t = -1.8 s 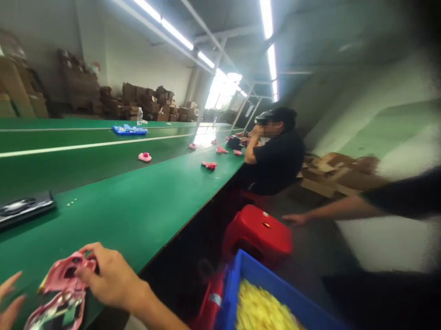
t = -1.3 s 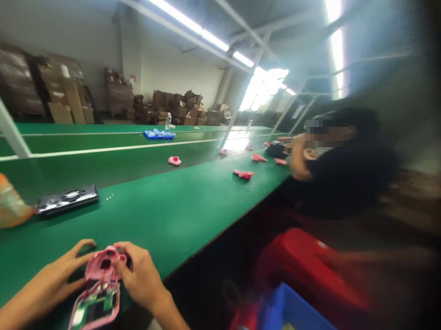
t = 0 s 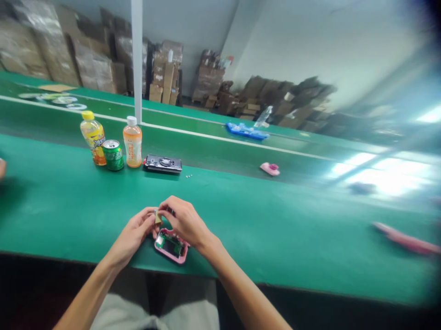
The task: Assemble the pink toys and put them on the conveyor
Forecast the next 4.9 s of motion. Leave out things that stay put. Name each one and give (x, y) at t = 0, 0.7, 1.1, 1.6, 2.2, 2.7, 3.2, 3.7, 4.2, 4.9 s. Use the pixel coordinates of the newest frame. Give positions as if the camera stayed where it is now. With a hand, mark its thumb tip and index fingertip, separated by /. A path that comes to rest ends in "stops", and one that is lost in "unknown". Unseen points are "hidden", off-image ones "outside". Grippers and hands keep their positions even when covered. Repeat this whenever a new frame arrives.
pink toy camera: (172, 244) (172, 244) (172, 244) (172, 244) (173, 240) (173, 240) (170, 239) (168, 239) (156, 210) (159, 201)
small silver battery: (158, 217) (156, 216) (161, 221) (168, 247) (171, 245) (166, 244) (169, 246) (168, 247) (157, 222) hidden
left hand: (159, 215)/(163, 213) (160, 213)/(161, 213) (161, 225)/(160, 220) (165, 247)/(173, 235) (155, 239)/(164, 236) (156, 242)/(162, 239) (150, 255)/(165, 237) (154, 257)/(167, 241) (133, 206)/(144, 194) (140, 197)/(155, 192)
right hand: (160, 211)/(159, 214) (160, 221)/(158, 222) unknown

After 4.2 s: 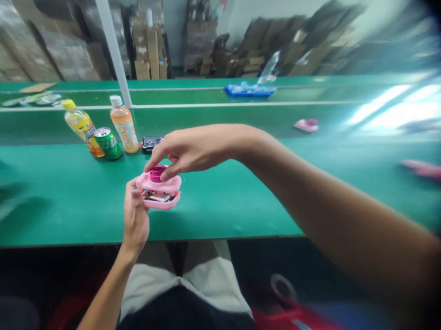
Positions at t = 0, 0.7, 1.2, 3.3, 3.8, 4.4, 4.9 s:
pink toy camera: (160, 188) (162, 180) (165, 183) (241, 128) stops
pink toy camera: (423, 170) (423, 170) (423, 170) (423, 170) outside (298, 183) (220, 204)
left hand: (132, 186)/(145, 175) (139, 177)/(156, 171) (140, 179)/(156, 176) unknown
right hand: (162, 184)/(151, 184) (170, 183)/(168, 182) (174, 188)/(171, 189) (438, 163)/outside outside (321, 180)/(301, 164) (228, 217)/(211, 176)

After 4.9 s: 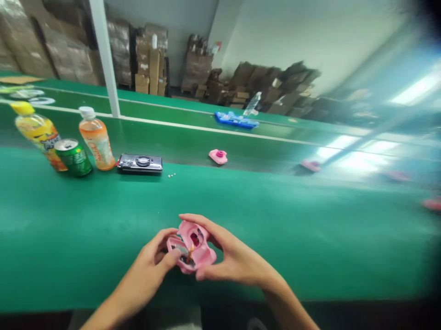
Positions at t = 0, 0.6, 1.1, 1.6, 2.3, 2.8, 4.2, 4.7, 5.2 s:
pink toy camera: (192, 247) (178, 254) (185, 259) (175, 272) (120, 272) (28, 314) (102, 244) (128, 251) (184, 154)
left hand: (180, 247)/(179, 233) (180, 288)/(184, 224) (178, 279)/(183, 236) (176, 282)/(168, 236) (155, 258)/(143, 215) (132, 225)/(145, 214) (110, 225)/(128, 212) (129, 243)/(140, 228) unknown
right hand: (194, 283)/(183, 217) (190, 280)/(183, 225) (197, 279)/(210, 224) (156, 238)/(189, 249) (166, 241)/(159, 226) (155, 231)/(152, 215) (134, 241)/(142, 218) (144, 259)/(154, 246) (208, 155)/(214, 159)

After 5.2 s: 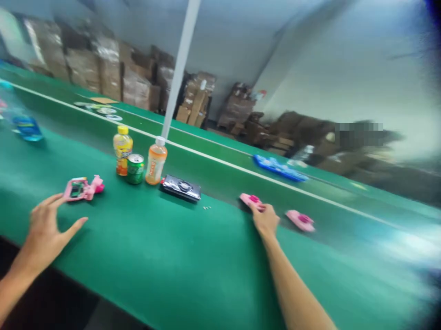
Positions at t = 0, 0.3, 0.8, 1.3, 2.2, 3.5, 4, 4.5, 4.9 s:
pink toy camera: (252, 202) (290, 223) stops
pink toy camera: (84, 189) (87, 187) (161, 273) (177, 284) (168, 275) stops
small silver battery: hidden hidden hidden (153, 260) (149, 257) (149, 251) (156, 255) (159, 270) (162, 283)
yellow adhesive backing paper: hidden hidden hidden hidden (150, 259) (124, 321) (169, 320) (217, 319) (206, 315)
right hand: (249, 199)/(255, 205) (249, 200)/(253, 201) (163, 294)/(165, 248) (178, 265)/(176, 242) (152, 257)/(150, 255) (137, 318)/(137, 325) unknown

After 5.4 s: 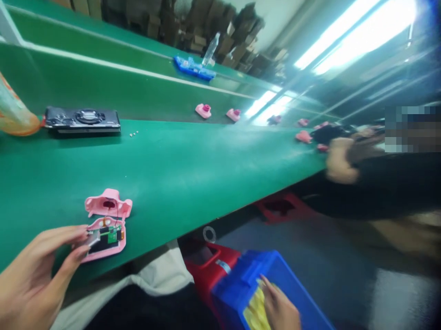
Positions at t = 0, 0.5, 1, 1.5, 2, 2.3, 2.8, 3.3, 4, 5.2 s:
pink toy camera: (106, 225) (106, 225) (101, 223) (109, 222) (109, 223) (107, 225) (104, 224) (90, 228) (27, 204) (75, 197)
small silver battery: (94, 243) (96, 244) (97, 246) (106, 241) (105, 236) (109, 239) (108, 237) (90, 240) hidden hidden
right hand: (263, 281)/(255, 277) (206, 249)/(198, 238) (102, 250)/(88, 252) (121, 244)/(102, 242) (118, 238)/(101, 240) (118, 246)/(100, 235) (133, 226)/(125, 215) (64, 212)/(98, 201) outside/(12, 184) (85, 189)/(90, 185)

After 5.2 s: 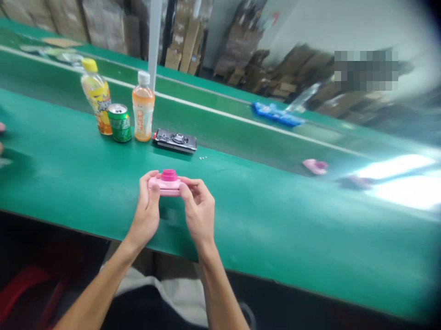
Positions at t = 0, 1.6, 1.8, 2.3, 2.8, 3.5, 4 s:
pink toy camera: (166, 184) (178, 242) (233, 152) (240, 141) (255, 136) stops
pink toy camera: outside outside outside outside (29, 149) (156, 206) (176, 212)
small silver battery: hidden hidden hidden hidden hidden (147, 193) (170, 188)
left hand: (154, 179)/(157, 173) (164, 252)/(164, 220) (132, 202)/(129, 188) (108, 186)/(108, 182) (36, 144)/(41, 147) (142, 195)/(145, 190) (171, 190)/(166, 195)
right hand: (180, 181)/(178, 181) (192, 253)/(193, 225) (231, 155)/(236, 151) (230, 137)/(245, 139) (162, 191)/(165, 172) (158, 191)/(151, 178) (204, 186)/(198, 174)

